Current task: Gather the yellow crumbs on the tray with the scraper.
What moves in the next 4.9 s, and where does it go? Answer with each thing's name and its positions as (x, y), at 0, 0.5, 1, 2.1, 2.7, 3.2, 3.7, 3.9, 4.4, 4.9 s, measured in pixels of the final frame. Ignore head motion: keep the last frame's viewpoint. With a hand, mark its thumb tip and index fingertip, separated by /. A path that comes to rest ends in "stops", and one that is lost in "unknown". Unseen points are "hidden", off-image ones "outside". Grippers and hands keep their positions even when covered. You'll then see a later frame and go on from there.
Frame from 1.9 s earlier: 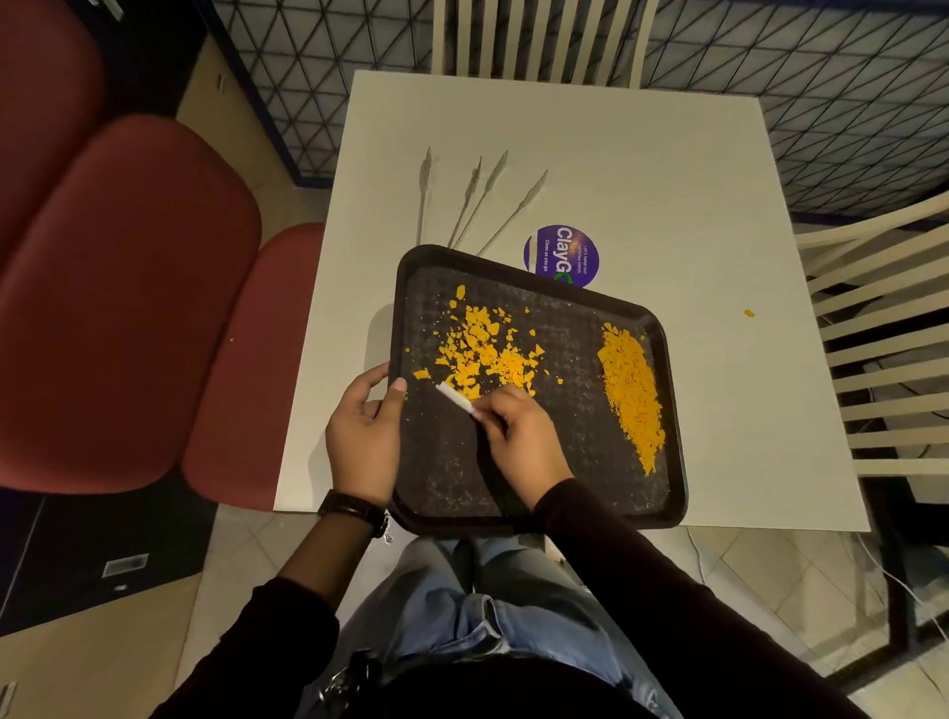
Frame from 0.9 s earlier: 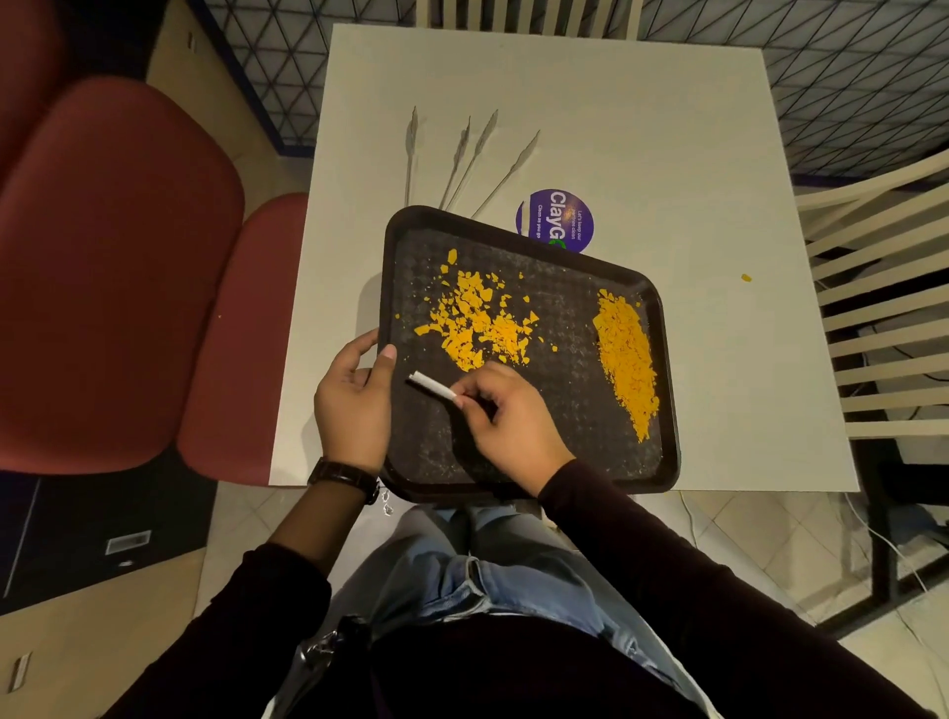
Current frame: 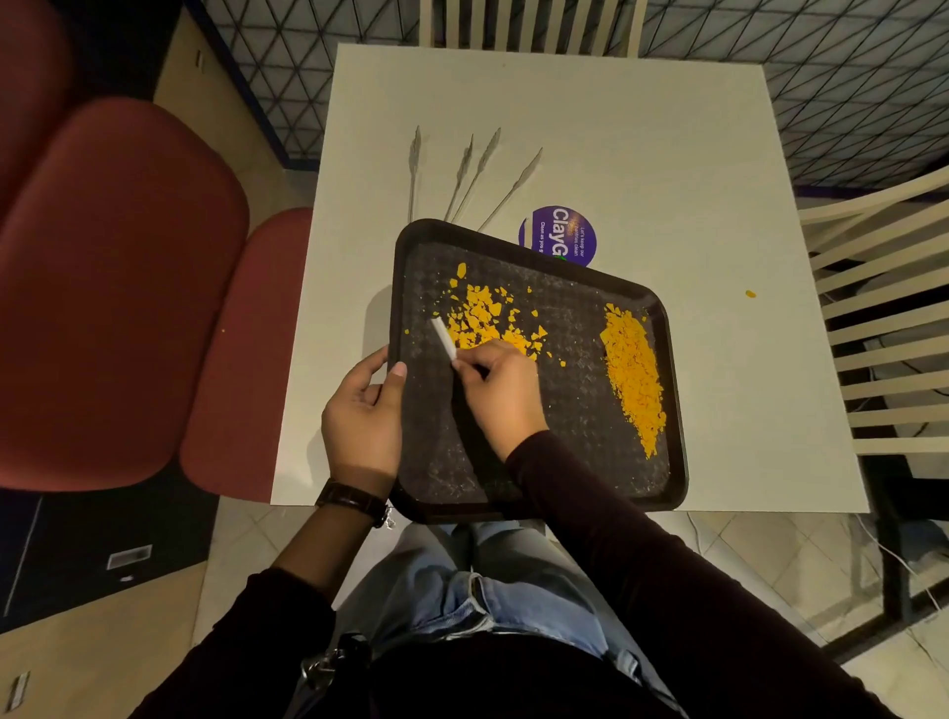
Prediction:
small white scraper: (446, 341) (423, 376) (431, 321) (444, 268) (431, 336) (470, 327) (509, 358) (485, 374) (530, 360) (543, 402)
yellow crumbs: (560, 353) (567, 355) (567, 353) (586, 363) (575, 355) (588, 357) (593, 358) stops
right hand: (462, 360)/(457, 354) (439, 391)/(429, 389) (446, 338)/(437, 340) (454, 286)/(448, 295) (445, 354)/(437, 341) (485, 348)/(478, 337) (523, 378)/(513, 376) (505, 391)/(495, 393) (544, 376)/(534, 375) (558, 417)/(549, 419)

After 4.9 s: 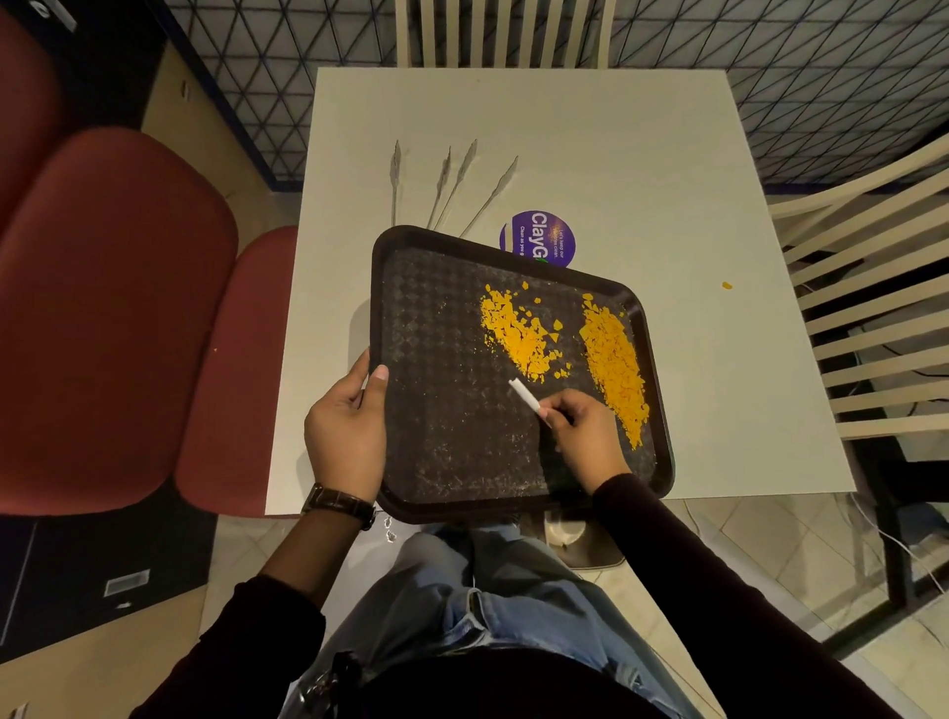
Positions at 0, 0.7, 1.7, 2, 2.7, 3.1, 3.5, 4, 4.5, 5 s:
small white scraper: (528, 397) (511, 395) (532, 349) (551, 345) (513, 334) (464, 309) (525, 315) (516, 287) (498, 315) (559, 323)
yellow crumbs: (572, 351) (572, 351) (592, 344) (590, 336) (590, 337) (590, 341) (602, 343) (607, 346) (609, 350) (611, 336)
right hand: (543, 411)/(535, 413) (525, 414)/(518, 416) (542, 366)/(534, 368) (562, 362)/(555, 362) (522, 348)/(515, 350) (474, 324)/(464, 328) (534, 326)/(526, 333) (525, 302)/(515, 305) (512, 328)/(503, 333) (568, 336)/(562, 342)

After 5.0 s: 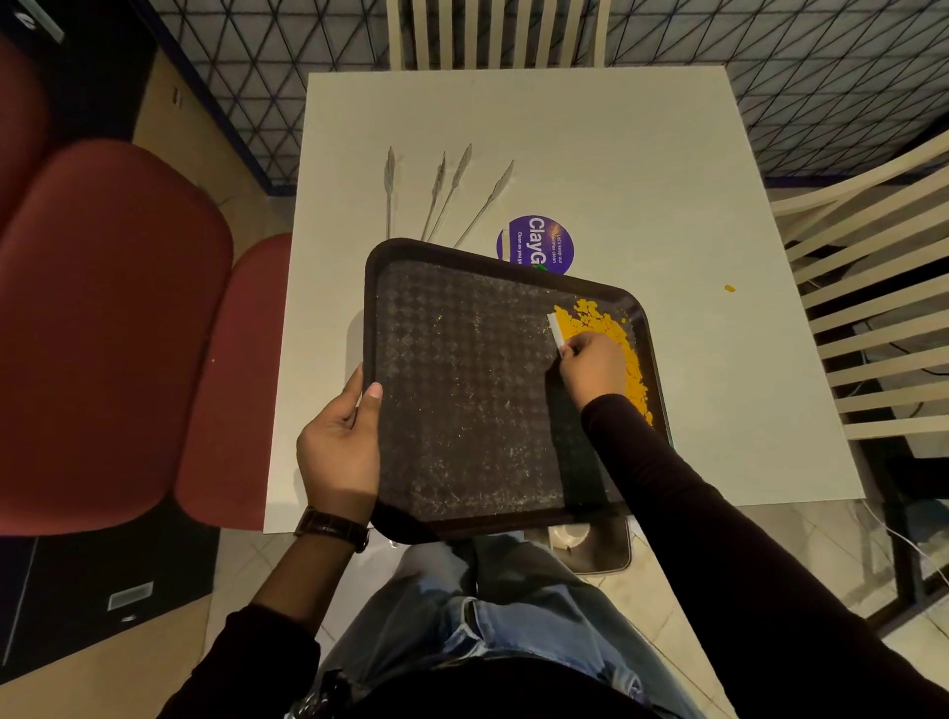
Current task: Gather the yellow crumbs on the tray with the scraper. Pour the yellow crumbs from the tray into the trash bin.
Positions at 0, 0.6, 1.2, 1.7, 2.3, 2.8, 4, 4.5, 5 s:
dark brown plastic tray: (515, 390) (514, 395) (512, 394) (512, 395) (510, 396) (503, 402) (516, 433) (541, 527) (593, 667)
small white scraper: (558, 334) (544, 334) (560, 365) (580, 357) (610, 487) (610, 432) (577, 369) (593, 438) (614, 547)
yellow crumbs: (611, 347) (615, 353) (611, 344) (607, 339) (615, 366) (609, 363) (612, 353) (622, 428) (630, 552)
left hand: (373, 386)/(359, 364) (373, 395)/(359, 370) (371, 394)/(357, 369) (372, 395)/(358, 370) (367, 398)/(355, 372) (362, 406)/(351, 381) (369, 455)/(353, 432) (432, 569)/(436, 566) outside
right hand: (567, 347)/(561, 353) (557, 345)/(550, 350) (581, 380)/(568, 379) (599, 379)/(589, 382) (635, 516)/(622, 497) (641, 465)/(626, 443) (572, 394)/(581, 403) (618, 512)/(617, 510) outside/(686, 688)

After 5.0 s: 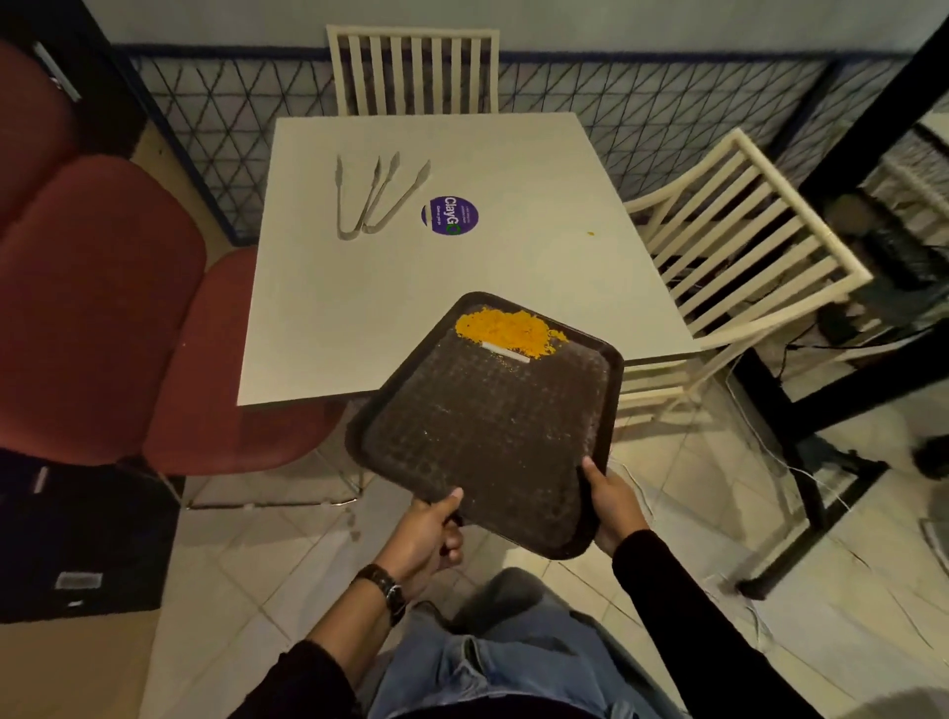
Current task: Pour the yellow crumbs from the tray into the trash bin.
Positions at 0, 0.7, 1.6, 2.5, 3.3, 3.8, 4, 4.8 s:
dark brown plastic tray: (494, 420) (635, 550) (605, 553) (584, 538) (573, 513) (569, 516) (570, 521) (577, 502)
small white scraper: (506, 353) (601, 458) (555, 496) (529, 487) hidden hidden hidden hidden
yellow crumbs: (509, 332) (606, 428) (577, 475) (549, 470) (534, 476) (529, 486) stops
left hand: (461, 492)/(466, 493) (489, 622)/(496, 617) (523, 627)/(527, 619) (528, 630)/(532, 614) (528, 606)/(517, 594) (514, 597)/(501, 588) (507, 593)/(494, 582) (536, 598)/(530, 589)
right hand: (581, 459)/(573, 457) (746, 585)/(727, 583) (669, 554)/(662, 556) (644, 525)/(639, 530) (620, 492)/(612, 484) (615, 499)/(613, 496) (618, 509)/(616, 505) (621, 473)/(614, 468)

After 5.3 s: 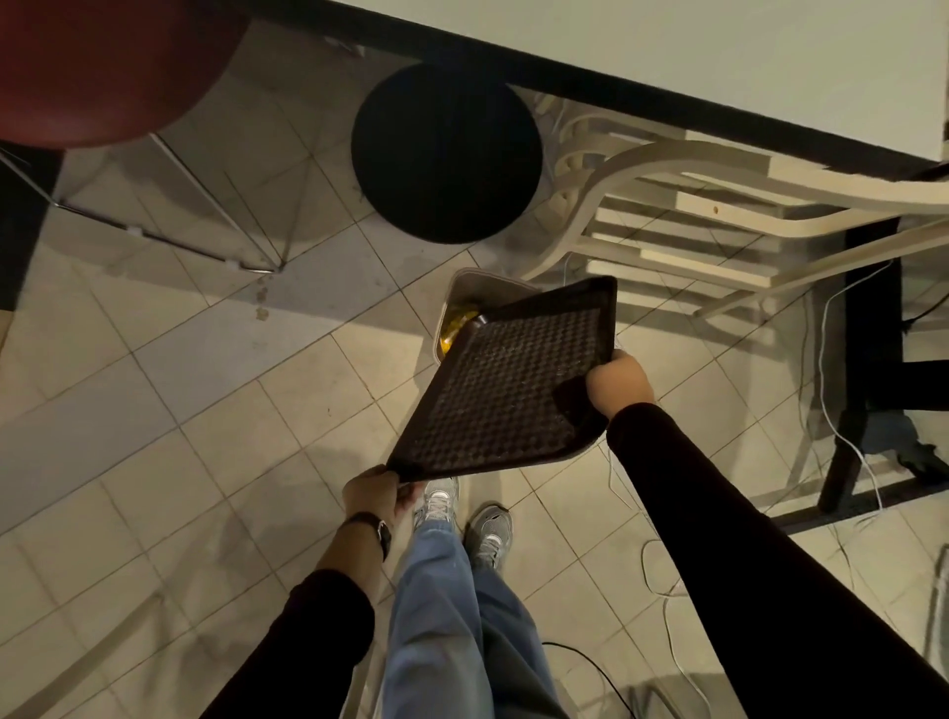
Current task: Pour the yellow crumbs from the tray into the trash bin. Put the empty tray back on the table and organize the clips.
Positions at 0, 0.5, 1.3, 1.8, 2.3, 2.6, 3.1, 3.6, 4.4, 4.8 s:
dark brown plastic tray: (512, 383) (505, 393) hidden hidden outside outside outside outside outside outside
right hand: (593, 367)/(591, 363) (590, 380)/(587, 372) outside unknown

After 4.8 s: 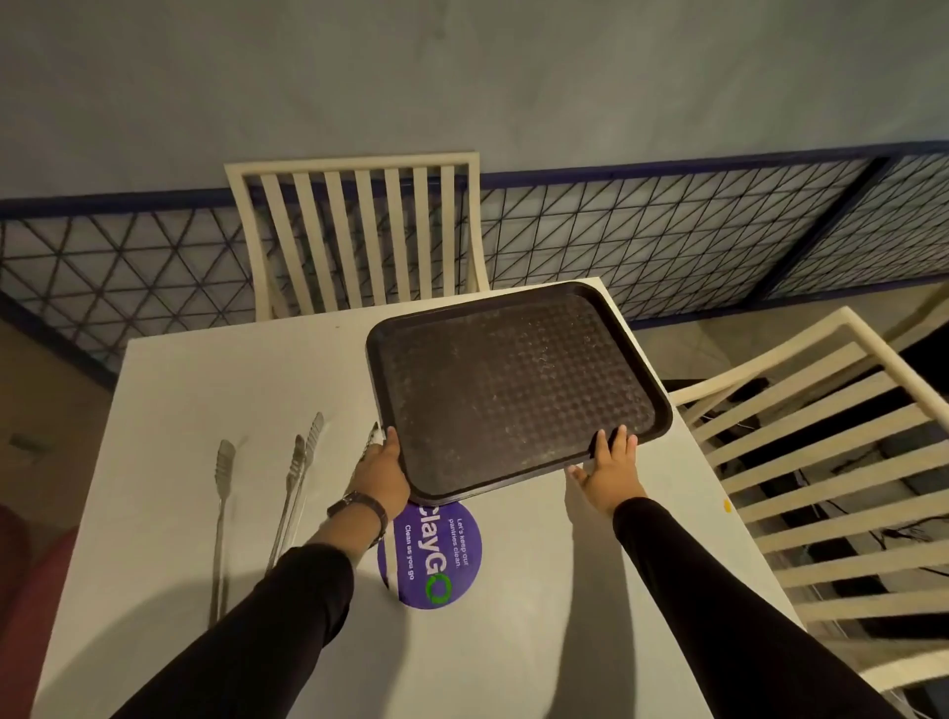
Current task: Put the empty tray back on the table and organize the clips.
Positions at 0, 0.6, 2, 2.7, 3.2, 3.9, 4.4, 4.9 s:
metal tongs: (316, 497) (316, 497) (358, 482) (545, 369) (546, 375) stops
metal tongs: (251, 534) (251, 534) (251, 534) (251, 534) (251, 534) (245, 543) (390, 431) (458, 395)
left hand: (409, 464)/(391, 423) (391, 458)/(386, 426) (211, 630)/(228, 588) (350, 512)/(363, 497) (330, 539)/(351, 521) (232, 547)/(224, 535) (369, 427)/(366, 406) (438, 403)/(427, 386)
right hand: (571, 459)/(605, 427) (554, 463)/(595, 428) (358, 582)/(383, 536) (568, 409)/(576, 388) (574, 418)/(576, 394) (476, 579)/(477, 597) (540, 573)/(541, 586) (588, 602)/(586, 616)

